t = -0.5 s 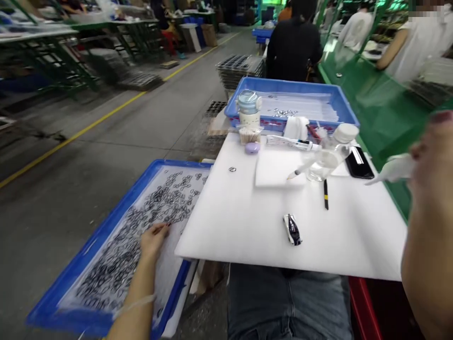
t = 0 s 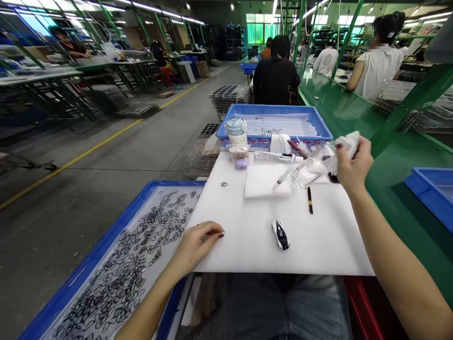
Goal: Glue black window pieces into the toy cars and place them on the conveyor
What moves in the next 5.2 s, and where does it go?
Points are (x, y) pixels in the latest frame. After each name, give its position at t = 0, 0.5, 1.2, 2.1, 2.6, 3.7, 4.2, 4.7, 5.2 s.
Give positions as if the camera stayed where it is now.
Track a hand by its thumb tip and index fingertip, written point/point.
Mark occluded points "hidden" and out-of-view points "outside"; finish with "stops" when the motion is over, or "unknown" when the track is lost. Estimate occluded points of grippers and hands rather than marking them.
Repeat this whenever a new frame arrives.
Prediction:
black and white toy car: (281, 234) (281, 234) (281, 234) (281, 234) (281, 234) (279, 238) (282, 240) (281, 240) (349, 211)
white wiping tissue: (341, 151) (330, 158) (316, 209) (309, 228) (296, 235) (292, 241) (329, 222) stops
left hand: (221, 231)/(222, 235) (224, 231)/(228, 232) (276, 237)/(277, 234) (281, 241)/(278, 236) (283, 240)/(283, 231) (282, 242)/(283, 229) (275, 238)/(283, 230) (275, 239)/(283, 230) (270, 236)/(274, 225)
right hand: (337, 149)/(345, 145) (371, 142)/(367, 144) (330, 180)/(327, 194) (302, 228)/(304, 234) (291, 235)/(290, 236) (291, 248)/(285, 242) (301, 235)/(299, 227) (293, 248)/(288, 241) (341, 217)/(346, 194)

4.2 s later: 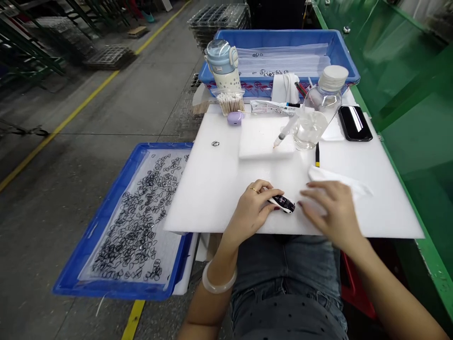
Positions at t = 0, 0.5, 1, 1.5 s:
black and white toy car: (282, 203) (282, 203) (369, 173) outside
left hand: (275, 201)/(285, 194) (275, 202)/(285, 193) (269, 199)/(274, 188) (273, 205)/(278, 198)
right hand: (305, 199)/(304, 190) (295, 211)/(289, 205) (355, 179)/(368, 153) (359, 126)/(363, 121)

